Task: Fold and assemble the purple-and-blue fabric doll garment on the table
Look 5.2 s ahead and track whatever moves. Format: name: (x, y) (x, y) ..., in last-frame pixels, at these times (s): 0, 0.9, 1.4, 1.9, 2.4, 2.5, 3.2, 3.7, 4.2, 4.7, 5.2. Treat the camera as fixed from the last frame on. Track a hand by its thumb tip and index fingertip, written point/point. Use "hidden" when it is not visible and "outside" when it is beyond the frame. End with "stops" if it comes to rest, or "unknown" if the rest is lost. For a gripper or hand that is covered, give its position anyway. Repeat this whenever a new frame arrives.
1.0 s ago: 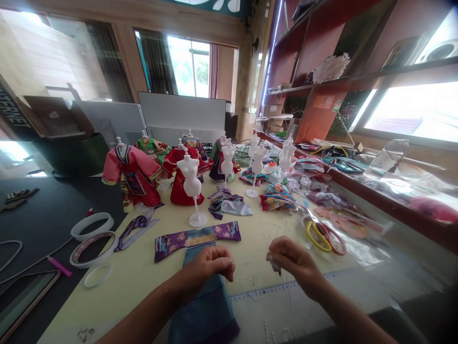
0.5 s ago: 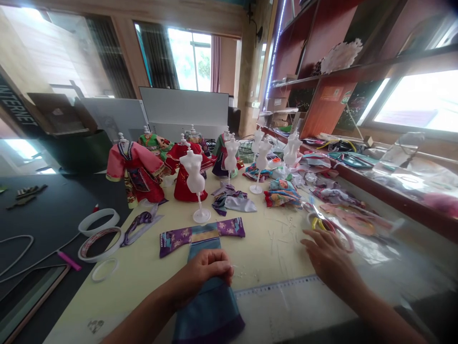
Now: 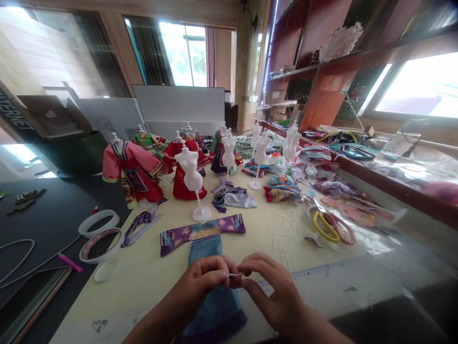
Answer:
short string of white beads: (233, 275) (241, 279) (243, 279) (240, 278) (244, 274) (245, 274) (244, 276) (262, 291) (272, 288) hidden hidden
left hand: (229, 274)/(225, 287) (235, 278)/(231, 296) (243, 274)/(245, 293) (244, 275)/(245, 271) (250, 285)/(250, 271) (249, 287)/(250, 272) (246, 283)/(248, 276) (265, 292)/(262, 308) (277, 296)/(281, 297) (289, 262)/(293, 258) (284, 241)/(285, 243)
right hand: (246, 283)/(239, 277) (250, 273)/(248, 283) (265, 255)/(261, 262) (300, 253)/(291, 243) (249, 281)/(244, 281) (249, 280)/(245, 281) (250, 276)/(250, 284) (272, 305)/(271, 310) (297, 306)/(295, 311) (315, 273)/(314, 278) (310, 254)/(309, 259)

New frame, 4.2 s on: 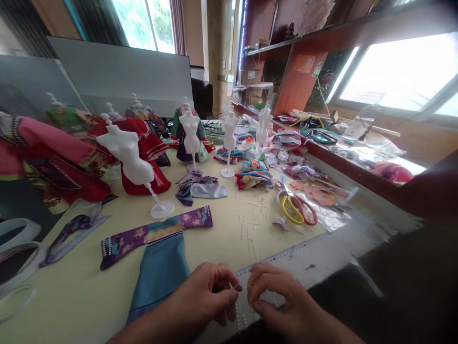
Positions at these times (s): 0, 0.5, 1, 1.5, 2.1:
thin white thread: hidden hidden (261, 228) (267, 239) (270, 245)
left hand: (237, 298)/(242, 296) (254, 254)/(259, 249) (250, 232)/(252, 234) (258, 247)/(258, 249) (261, 249)/(260, 248)
right hand: (258, 303)/(254, 312) (278, 263)/(277, 269) (275, 242)/(274, 247) (279, 249)/(278, 258) (291, 262)/(288, 268)

